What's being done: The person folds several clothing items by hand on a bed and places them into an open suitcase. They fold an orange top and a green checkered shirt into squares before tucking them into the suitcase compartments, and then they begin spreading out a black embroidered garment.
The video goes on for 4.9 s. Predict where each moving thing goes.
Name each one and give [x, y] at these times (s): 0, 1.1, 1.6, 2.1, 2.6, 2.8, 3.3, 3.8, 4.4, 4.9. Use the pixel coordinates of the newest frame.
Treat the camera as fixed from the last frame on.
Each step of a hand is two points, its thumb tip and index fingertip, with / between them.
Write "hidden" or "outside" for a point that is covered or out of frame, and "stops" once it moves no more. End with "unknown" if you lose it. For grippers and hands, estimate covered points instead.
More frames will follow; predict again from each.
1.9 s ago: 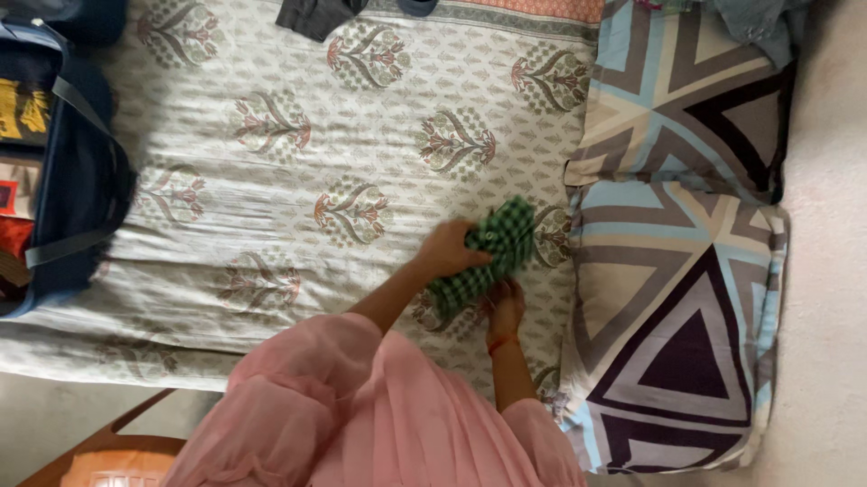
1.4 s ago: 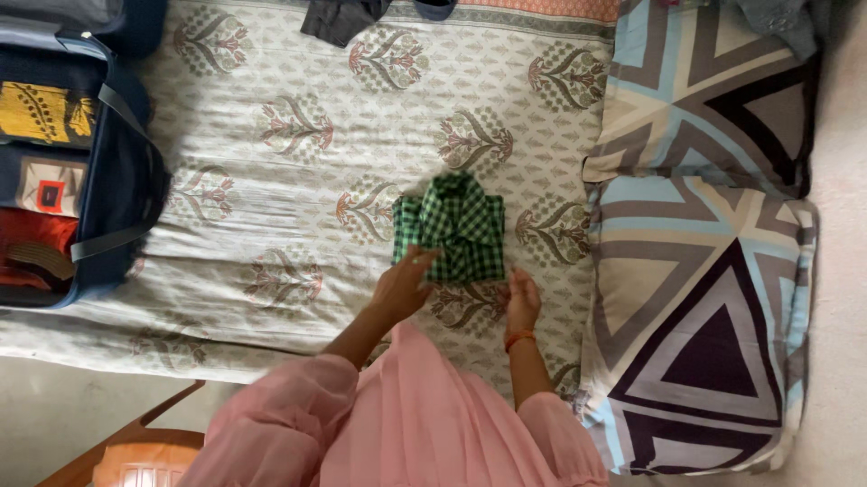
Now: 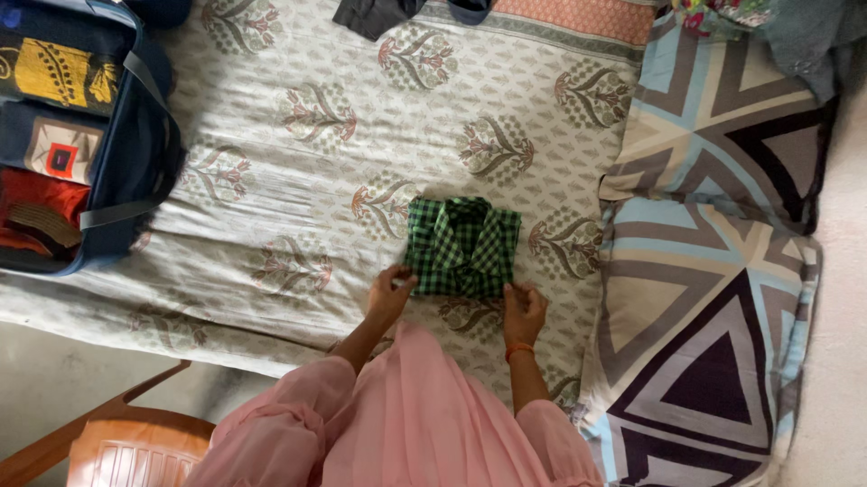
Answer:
green checkered shirt: [462, 248] [461, 217] [461, 212] [463, 236] [458, 230] [461, 230] [453, 231] [386, 247] [209, 279] [161, 310]
left hand: [413, 280]/[405, 270] [458, 228]/[452, 193] [455, 222]/[453, 186] [446, 245]/[396, 222] [437, 237]/[422, 219] [438, 235]/[421, 216] [415, 234]/[408, 217] [333, 248]/[334, 226] [123, 287]/[144, 254] [38, 334]/[82, 289]
right hand: [508, 287]/[513, 288] [464, 219]/[484, 193] [462, 214]/[481, 187] [479, 245]/[527, 231] [480, 239]/[516, 227] [486, 240]/[512, 220] [486, 240]/[515, 209] [420, 256]/[457, 218] [253, 292]/[298, 245] [214, 298]/[255, 257]

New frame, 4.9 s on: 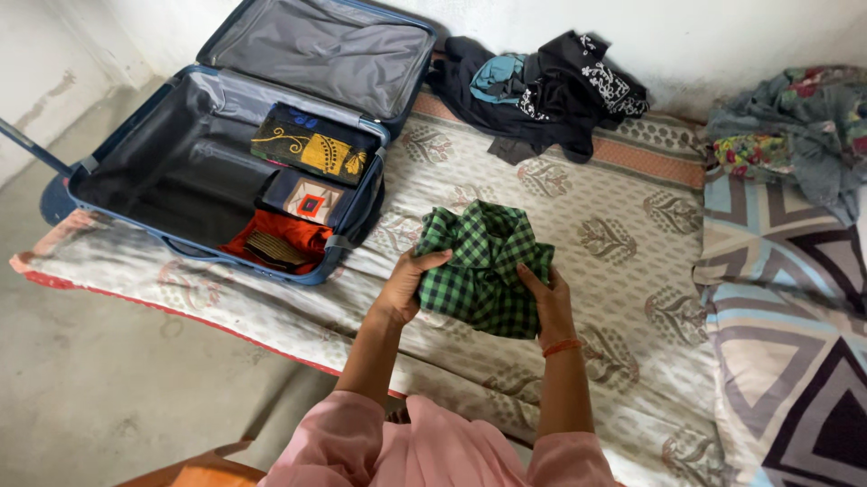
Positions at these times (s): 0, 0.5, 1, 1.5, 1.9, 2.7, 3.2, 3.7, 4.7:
green checkered shirt: [485, 269] [491, 276] [474, 298] [420, 296] [357, 276] [319, 266] [291, 246] [295, 252] [267, 247]
left hand: [448, 253]/[452, 244] [441, 264]/[449, 258] [422, 292]/[431, 282] [360, 287]/[376, 280] [289, 259]/[313, 256] [253, 243]/[279, 243] [222, 235]/[242, 228] [233, 244]/[257, 244] [255, 253]/[244, 219]
right hand: [520, 266]/[526, 257] [525, 266]/[527, 258] [510, 289]/[511, 278] [457, 283]/[461, 274] [394, 261]/[407, 257] [357, 254]/[377, 253] [332, 229]/[345, 226] [333, 233]/[342, 232] [287, 249]/[303, 210]

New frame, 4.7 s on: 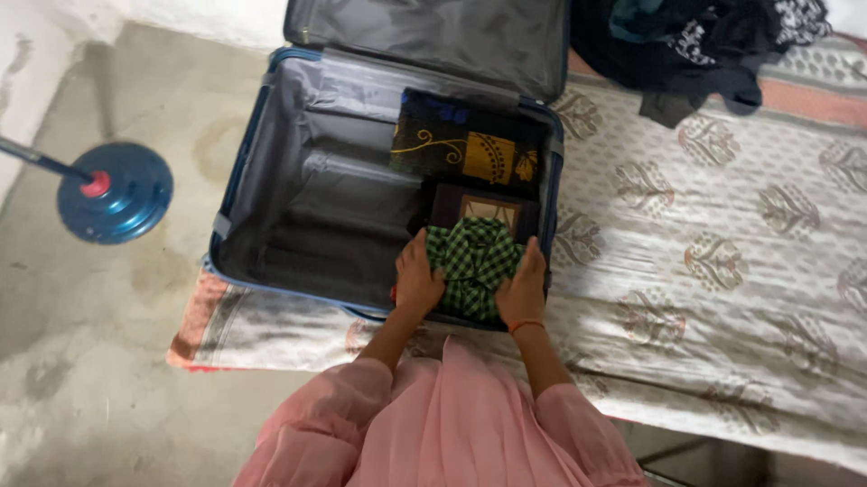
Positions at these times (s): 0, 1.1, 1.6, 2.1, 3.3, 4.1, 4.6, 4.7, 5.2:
green checkered shirt: [473, 266] [457, 277] [469, 271] [473, 275] [467, 269] [483, 273] stops
left hand: [441, 267]/[422, 229] [468, 301]/[471, 256] [469, 302]/[476, 269] [481, 311]/[469, 312] [488, 298]/[487, 292] [621, 332]/[622, 323] [647, 296]/[650, 294] [647, 288]/[651, 286] [665, 270]/[667, 268]
right hand: [507, 270]/[536, 227] [456, 310]/[480, 263] [472, 311]/[490, 264] [484, 318]/[492, 316] [506, 338]/[495, 319] [653, 340]/[644, 325] [693, 305]/[681, 292] [686, 299]/[673, 286] [697, 282]/[683, 267]

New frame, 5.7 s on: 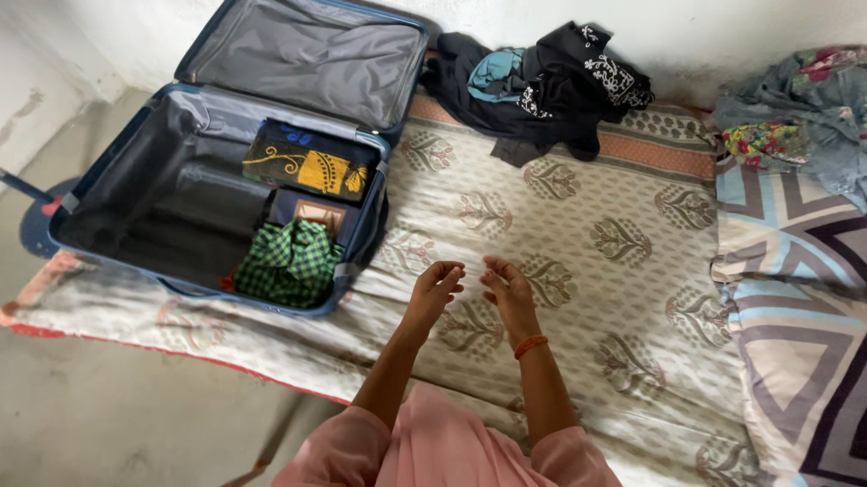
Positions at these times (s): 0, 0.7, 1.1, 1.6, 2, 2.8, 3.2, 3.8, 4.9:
black garment with white embroidery: [583, 74] [583, 74] [583, 74] [583, 74] [583, 74] [583, 74] [583, 74] [599, 86] [584, 228]
left hand: [457, 271]/[463, 268] [550, 296]/[550, 291] [556, 285]/[551, 279] [589, 250]/[584, 245] [600, 226]/[595, 222] [585, 205]/[580, 202] [585, 155]/[580, 148] [614, 123]/[611, 117] [634, 220]/[615, 180]
right hand: [489, 270]/[486, 260] [586, 297]/[577, 284] [606, 292]/[596, 280] [638, 254]/[626, 244] [641, 237]/[631, 228] [624, 200]/[619, 191] [623, 190]/[618, 180] [634, 201]/[633, 195] [734, 162]/[706, 132]

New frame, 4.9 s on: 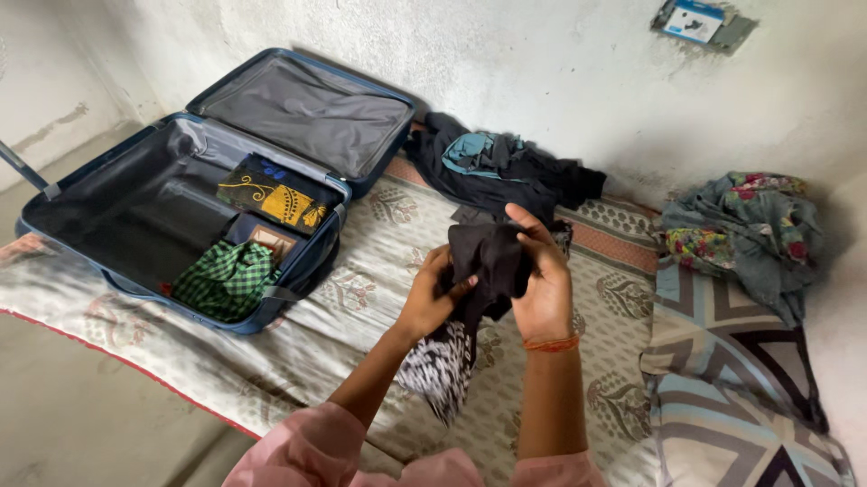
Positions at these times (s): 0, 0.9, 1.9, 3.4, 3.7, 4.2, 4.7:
black garment with white embroidery: [474, 291] [403, 280] [389, 314] [398, 300] [410, 310] [408, 314] [419, 329]
left hand: [478, 279]/[465, 242] [381, 247]/[394, 258] [345, 285]/[357, 282] [299, 262]/[310, 248] [318, 295]/[331, 282] [349, 296]/[356, 300] [343, 355]/[376, 313]
right hand: [528, 234]/[513, 208] [404, 280]/[433, 255] [372, 282]/[373, 263] [480, 275]/[474, 291] [480, 274]/[473, 287] [452, 300]/[475, 276] [501, 329]/[501, 319]

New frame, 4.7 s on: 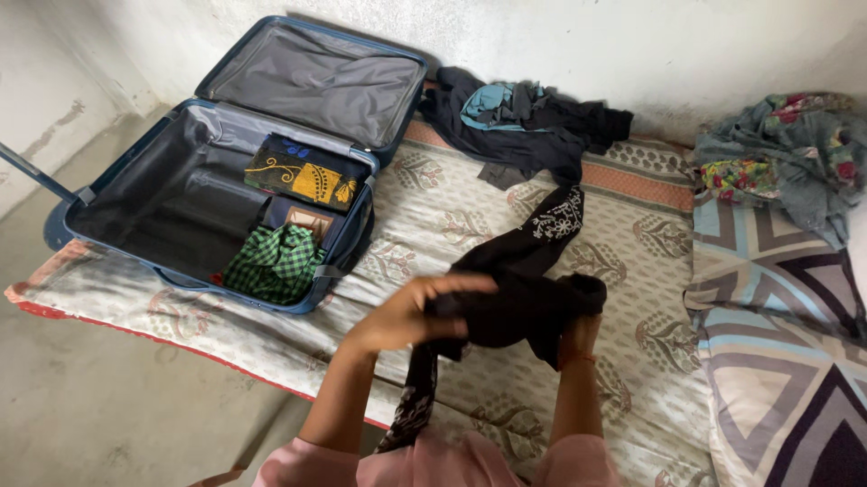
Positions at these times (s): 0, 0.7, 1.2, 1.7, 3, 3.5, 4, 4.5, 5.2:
black garment with white embroidery: [504, 298] [503, 295] [302, 283] [413, 299] [539, 318] [542, 330] [494, 344] [536, 223] [598, 283]
left hand: [461, 335]/[488, 290] [415, 340]/[427, 297] [337, 312]/[345, 295] [367, 327]/[370, 328] [466, 265]/[501, 233] [459, 309]/[455, 270] [408, 306]/[424, 304] [566, 77]/[535, 48] [565, 361]/[567, 343]
right hand: [579, 288]/[575, 278] [567, 308]/[591, 287] [355, 297]/[332, 294] [520, 294]/[522, 280] [613, 363]/[625, 376] [662, 313]/[663, 304] [573, 332]/[564, 331] [656, 339]/[638, 333] [662, 431]/[663, 434]

